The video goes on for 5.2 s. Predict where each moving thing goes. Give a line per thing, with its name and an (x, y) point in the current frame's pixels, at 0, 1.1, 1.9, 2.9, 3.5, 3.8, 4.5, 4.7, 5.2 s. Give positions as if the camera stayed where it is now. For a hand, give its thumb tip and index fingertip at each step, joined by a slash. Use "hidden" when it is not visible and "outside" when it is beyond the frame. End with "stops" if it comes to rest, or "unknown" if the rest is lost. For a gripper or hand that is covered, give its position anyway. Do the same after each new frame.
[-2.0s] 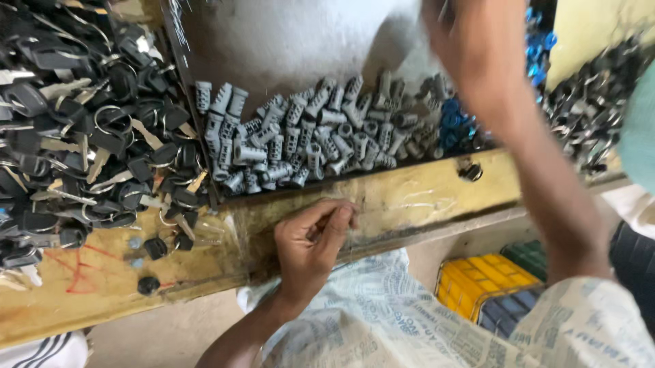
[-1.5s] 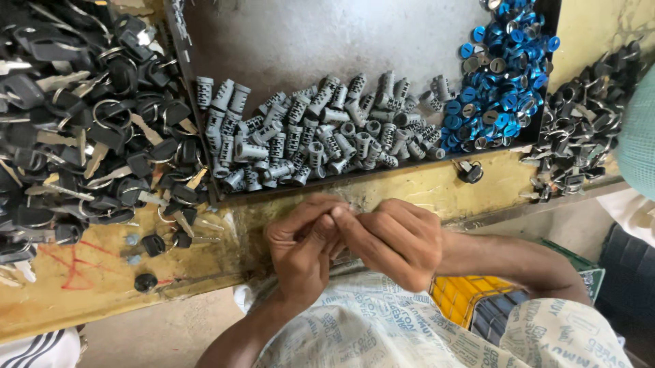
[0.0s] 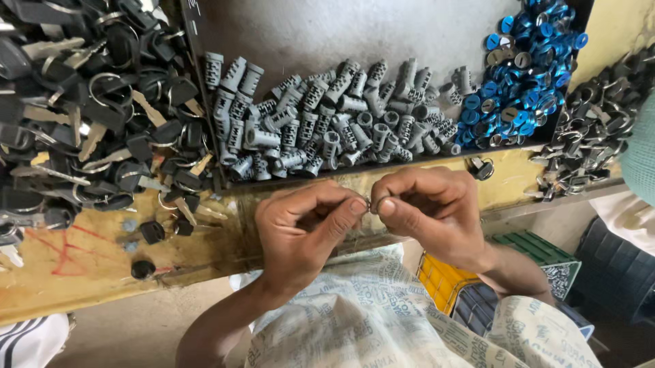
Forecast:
tiny metal lock shutter piece: (369, 205) (355, 186) hidden hidden hidden hidden (345, 209) (358, 209) (361, 211)
left hand: (359, 205)/(360, 207) (346, 196)/(344, 191) (330, 199)/(332, 199) (330, 199)/(333, 198) (329, 196)/(335, 199) (331, 196)/(336, 199) (327, 202)/(339, 202) (344, 207)/(356, 207) (346, 215)/(357, 212)
right hand: (388, 207)/(380, 206) (360, 187)/(362, 180) outside unknown

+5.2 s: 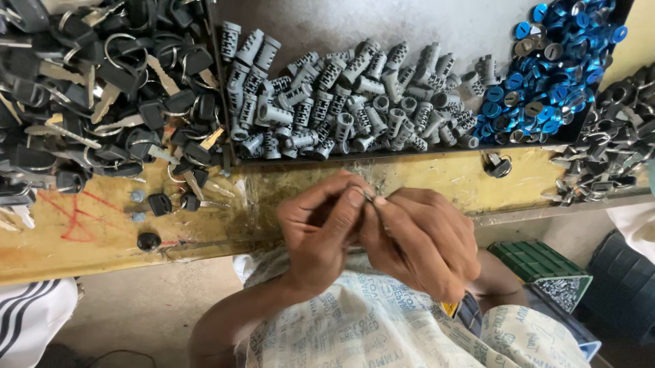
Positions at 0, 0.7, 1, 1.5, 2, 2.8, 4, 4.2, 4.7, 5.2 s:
grey slotted lock cylinder: (488, 70) (488, 70) (488, 70) (488, 70) (457, 123) (408, 204) (371, 209) (372, 205) (400, 215) (407, 237)
blue lock cap: hidden hidden hidden hidden hidden hidden hidden (482, 27) (450, 148) (436, 210)
tiny metal lock shutter piece: (368, 196) (371, 190) (375, 208) hidden hidden (404, 205) hidden hidden hidden hidden
left hand: (353, 200)/(364, 197) (370, 199)/(376, 194) (370, 206)/(379, 202) (358, 200)/(361, 202) (365, 185)/(374, 196) (403, 202)/(401, 205) (372, 208)/(374, 206) (372, 204)/(374, 201) (400, 218)/(397, 214) (419, 284)/(416, 252)
right hand: (377, 194)/(389, 193) (391, 212)/(377, 187) (380, 214)/(380, 186) (494, 74)/(496, 68) (480, 74)/(472, 72) (407, 210)/(417, 187) (512, 34)/(513, 34) (498, 40)/(503, 33) (466, 151)/(454, 141) (416, 303)/(434, 280)

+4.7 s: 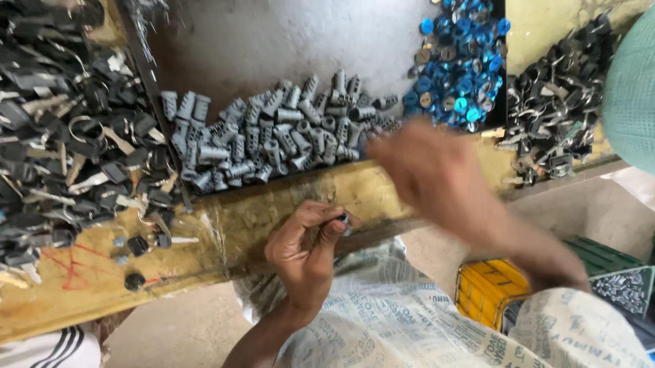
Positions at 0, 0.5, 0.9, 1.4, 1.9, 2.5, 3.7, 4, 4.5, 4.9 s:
pair of black-headed keys on a ring: (440, 160) (440, 160) (440, 160) (416, 178) (383, 220) (344, 233) (342, 186) stops
grey slotted lock cylinder: (343, 219) (355, 238) (365, 254) (338, 230) (335, 219) (324, 228) (319, 200) stops
blue lock cap: (365, 149) (368, 207) (371, 253) (341, 227) (337, 216) (329, 228) (327, 198) stops
tiny metal lock shutter piece: hidden hidden hidden hidden hidden hidden hidden (327, 219) (280, 207) (299, 208)
left hand: (343, 221)/(340, 218) (379, 283)/(374, 254) (367, 253)/(376, 245) (344, 226)/(348, 222) (341, 218)/(347, 210) (309, 230)/(334, 214) (305, 201)/(309, 190) (318, 219)/(333, 213) (278, 210)/(290, 211) (285, 205)/(289, 204)
right hand: (384, 149)/(369, 142) (381, 304)/(387, 275) (393, 265)/(396, 244) (423, 187)/(434, 165) (396, 205)/(383, 201) (367, 231)/(362, 215) unknown

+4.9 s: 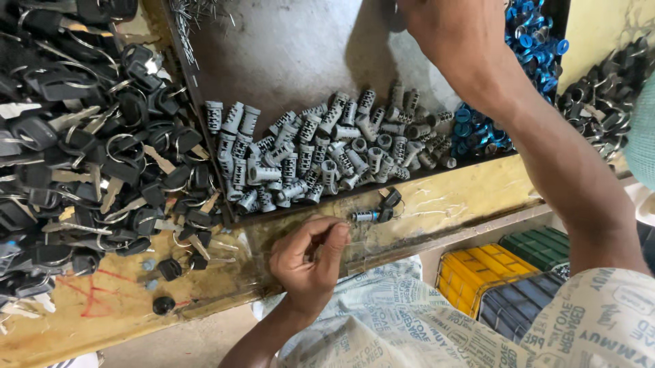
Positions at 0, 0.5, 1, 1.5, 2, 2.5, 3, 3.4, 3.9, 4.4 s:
tiny metal lock shutter piece: (355, 232) (390, 238) (398, 232) hidden hidden hidden (378, 240) (389, 247) hidden hidden
left hand: (339, 227)/(340, 224) (378, 236)/(381, 236) (394, 234)/(392, 234) (354, 219)/(355, 222) (355, 216)/(350, 214) (343, 218)/(350, 220) (364, 234)/(376, 231) (370, 243)/(381, 236) (357, 229)/(366, 228) (365, 221)/(375, 228)

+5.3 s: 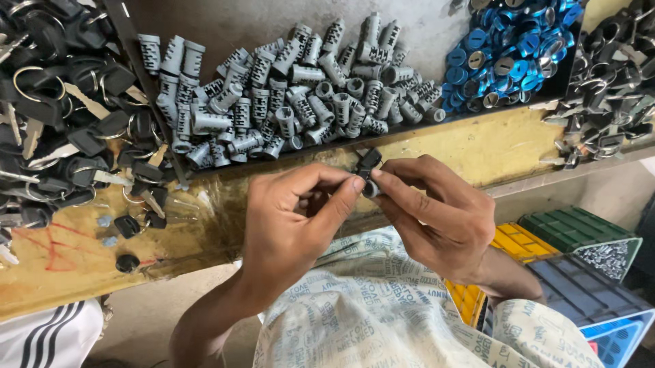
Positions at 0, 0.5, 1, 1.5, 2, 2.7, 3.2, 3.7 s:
pair of black-headed keys on a ring: (368, 162) (368, 162) (368, 162) (368, 162) (368, 162) (368, 162) (375, 180) hidden
grey slotted lock cylinder: (370, 188) (368, 201) (316, 180) (318, 178) (355, 210) (330, 205) (312, 201) (315, 204)
blue lock cap: hidden hidden hidden outside (361, 208) (333, 202) (314, 198) (321, 203)
left hand: (357, 187)/(356, 192) (374, 211)/(360, 194) (316, 181)/(314, 173) (317, 181)/(314, 173) (352, 213)/(349, 202) (351, 214)/(362, 205) (317, 197)/(321, 185) (321, 204)/(324, 188)
right hand: (382, 193)/(378, 169) (361, 207)/(375, 186) outside outside (365, 218)/(374, 199) (366, 235)/(367, 220) (361, 190)/(370, 169) (360, 209)/(373, 209)

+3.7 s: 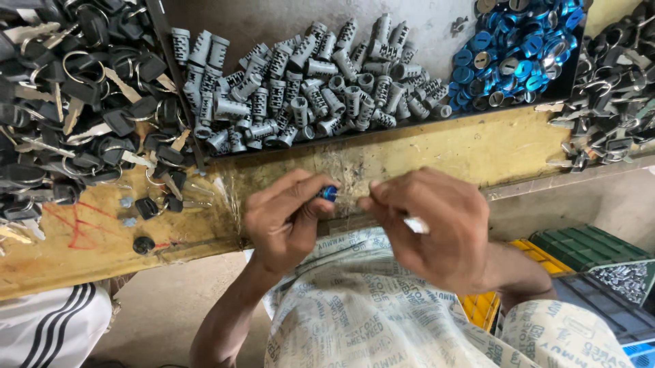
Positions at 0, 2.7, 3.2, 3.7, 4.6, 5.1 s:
right hand: (367, 197)/(379, 196) (466, 77)/(465, 69) outside outside outside (360, 196)/(360, 184)

